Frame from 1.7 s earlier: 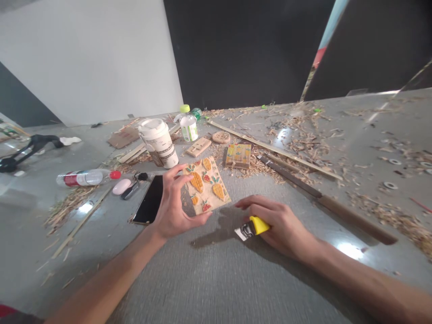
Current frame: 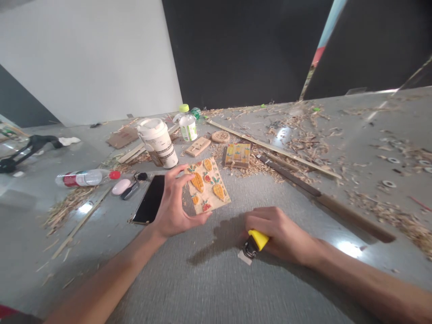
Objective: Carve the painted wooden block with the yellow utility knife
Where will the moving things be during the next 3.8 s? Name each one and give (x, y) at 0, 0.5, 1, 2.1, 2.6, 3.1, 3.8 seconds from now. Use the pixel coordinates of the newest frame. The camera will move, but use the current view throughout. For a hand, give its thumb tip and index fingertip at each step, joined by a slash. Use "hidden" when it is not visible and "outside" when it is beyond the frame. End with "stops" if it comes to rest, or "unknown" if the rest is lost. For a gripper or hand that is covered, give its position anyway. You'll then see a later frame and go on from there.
wooden block painted with orange fruit: (208, 186) (209, 187) (210, 188) (215, 193) (220, 205) stops
left hand: (210, 210)/(196, 177) (211, 212)/(197, 177) (212, 213)/(198, 178) (213, 220)/(206, 181) (205, 198)/(195, 177) (202, 196)/(193, 181) (226, 238)/(222, 188)

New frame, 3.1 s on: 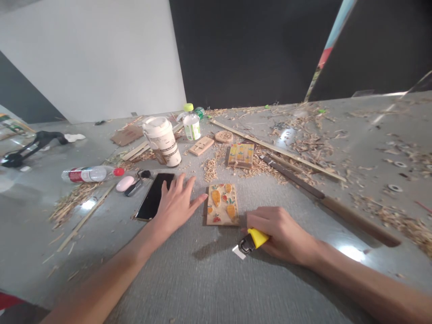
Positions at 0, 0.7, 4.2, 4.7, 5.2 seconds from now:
wooden block painted with orange fruit: (222, 204) (222, 205) (239, 221) (223, 209) (219, 205)
yellow utility knife: (257, 238) (257, 236) (281, 185) (268, 220) (263, 228)
left hand: (205, 195)/(196, 180) (228, 236)/(225, 187) (244, 251)/(239, 186) (227, 241)/(223, 188) (225, 235)/(215, 186)
right hand: (249, 230)/(253, 239) (250, 230)/(253, 238) (255, 189)/(257, 190) (260, 224)/(273, 230) (266, 231)/(268, 233)

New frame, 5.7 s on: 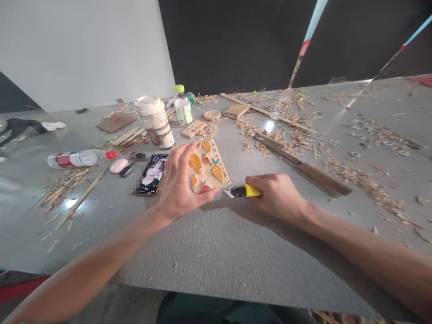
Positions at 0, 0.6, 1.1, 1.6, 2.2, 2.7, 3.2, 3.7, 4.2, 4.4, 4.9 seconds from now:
wooden block painted with orange fruit: (207, 167) (212, 172) (211, 170) (211, 169) (207, 164) (221, 175) (223, 177) (223, 177) (223, 177) (223, 177) (219, 176)
yellow utility knife: (251, 191) (251, 189) (250, 188) (249, 188) (257, 180) (240, 194) (238, 195) (238, 196) (237, 196) (237, 196) (237, 191)
left hand: (217, 189)/(197, 143) (223, 196)/(199, 145) (221, 193)/(202, 146) (219, 190)/(202, 143) (214, 184)/(209, 158) (233, 207)/(224, 171) (233, 206)/(225, 172) (230, 201)/(224, 175) (231, 200)/(224, 178) (232, 202)/(225, 179) (227, 194)/(219, 174)
right hand: (253, 194)/(255, 195) (253, 192)/(255, 193) (251, 190)/(253, 192) (252, 190)/(253, 192) (255, 184)/(260, 187) (228, 207)/(246, 198) (227, 206)/(244, 197) (226, 203)/(244, 197) (229, 199)/(242, 196) (229, 200)/(243, 197) (234, 196)/(242, 198)

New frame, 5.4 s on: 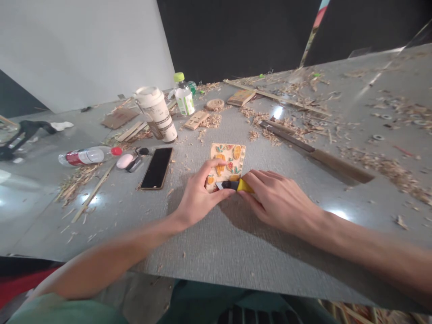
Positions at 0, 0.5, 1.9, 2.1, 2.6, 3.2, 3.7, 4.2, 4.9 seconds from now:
wooden block painted with orange fruit: (225, 167) (223, 165) (213, 162) (216, 162) (224, 174) (224, 180) stops
yellow utility knife: (243, 185) (246, 185) (251, 173) (254, 177) (252, 185) (245, 193) (240, 194) stops
left hand: (235, 192)/(227, 165) (233, 190)/(223, 164) (213, 172)/(194, 138) (214, 169)/(209, 155) (222, 191)/(224, 171) (238, 209)/(225, 158) (238, 207)/(230, 168) (241, 207)/(234, 159) (242, 209)/(237, 165)
right hand: (240, 190)/(249, 192) (239, 190)/(252, 192) (252, 179)/(253, 181) (247, 177)/(256, 182) (237, 187)/(252, 189) (240, 194)/(244, 196) (236, 192)/(240, 191) (239, 189)/(244, 193) (233, 202)/(243, 198)

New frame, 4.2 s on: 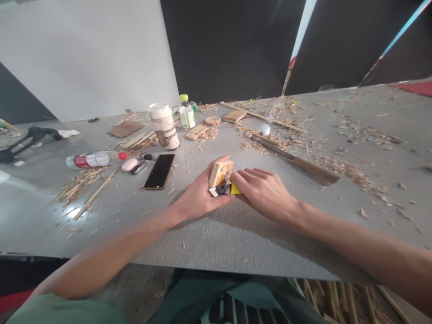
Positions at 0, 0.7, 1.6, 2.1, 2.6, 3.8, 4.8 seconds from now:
wooden block painted with orange fruit: (221, 176) (222, 177) (222, 178) (223, 184) (216, 181) (217, 188) (219, 188)
yellow utility knife: (234, 189) (233, 191) (239, 188) (245, 181) (264, 157) (287, 158) (287, 158)
left hand: (235, 196)/(229, 159) (236, 198)/(231, 163) (237, 196)/(230, 164) (233, 187)/(229, 165) (217, 172)/(211, 158) (220, 179)/(214, 175) (210, 164)/(208, 146)
right hand: (233, 186)/(238, 188) (228, 194)/(237, 192) (231, 192)/(240, 193) (232, 185)/(242, 184) (251, 162)/(254, 160) unknown

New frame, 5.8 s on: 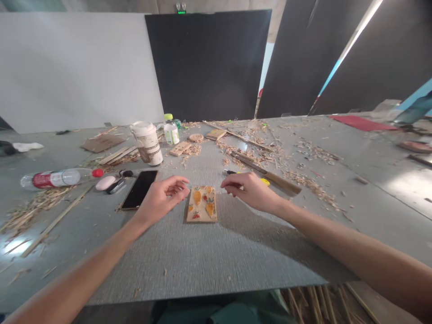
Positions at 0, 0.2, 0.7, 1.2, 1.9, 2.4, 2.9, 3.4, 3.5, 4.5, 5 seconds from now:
left hand: (189, 190)/(188, 188) (187, 187)/(186, 194) (181, 181)/(178, 185) (185, 184)/(181, 185) (189, 190)/(183, 186) (186, 187)/(181, 188) (178, 180)/(174, 177) (185, 199)/(180, 198) (189, 211)/(184, 210) (205, 262)/(205, 262) (207, 235)/(201, 237)
right hand: (228, 186)/(222, 191) (228, 190)/(222, 186) (234, 178)/(234, 181) (233, 178)/(232, 181) (236, 174)/(235, 180) (234, 177)/(235, 183) (233, 179)/(235, 183) (230, 183)/(228, 188) (227, 190)/(224, 196) (214, 241)/(217, 248) (213, 226)/(220, 229)

